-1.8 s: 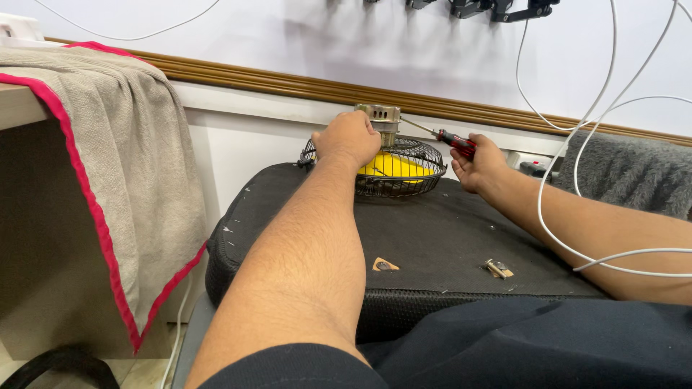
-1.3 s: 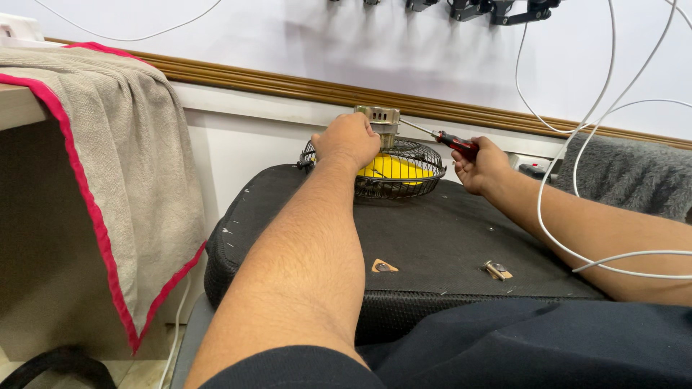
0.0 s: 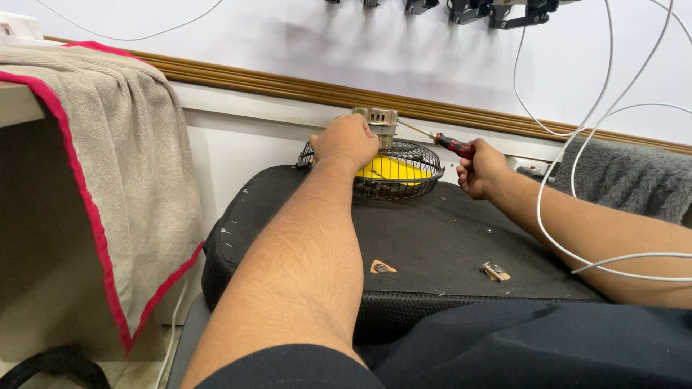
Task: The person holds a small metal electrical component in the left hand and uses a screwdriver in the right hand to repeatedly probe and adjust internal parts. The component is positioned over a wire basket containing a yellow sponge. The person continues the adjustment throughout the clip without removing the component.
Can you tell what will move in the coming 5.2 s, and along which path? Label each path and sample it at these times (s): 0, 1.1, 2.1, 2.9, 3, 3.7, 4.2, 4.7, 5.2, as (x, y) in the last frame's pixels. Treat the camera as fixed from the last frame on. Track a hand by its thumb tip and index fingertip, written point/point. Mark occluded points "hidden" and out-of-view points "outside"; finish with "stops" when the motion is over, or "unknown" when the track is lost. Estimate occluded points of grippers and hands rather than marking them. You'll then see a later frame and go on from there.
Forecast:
right hand: (475, 142)/(465, 154) (479, 131)/(470, 140) (479, 139)/(466, 144) (478, 138)/(467, 145) (477, 136)/(463, 144) (479, 136)/(471, 142) (484, 133)/(471, 136) (490, 126)/(478, 134) (486, 133)/(480, 134)

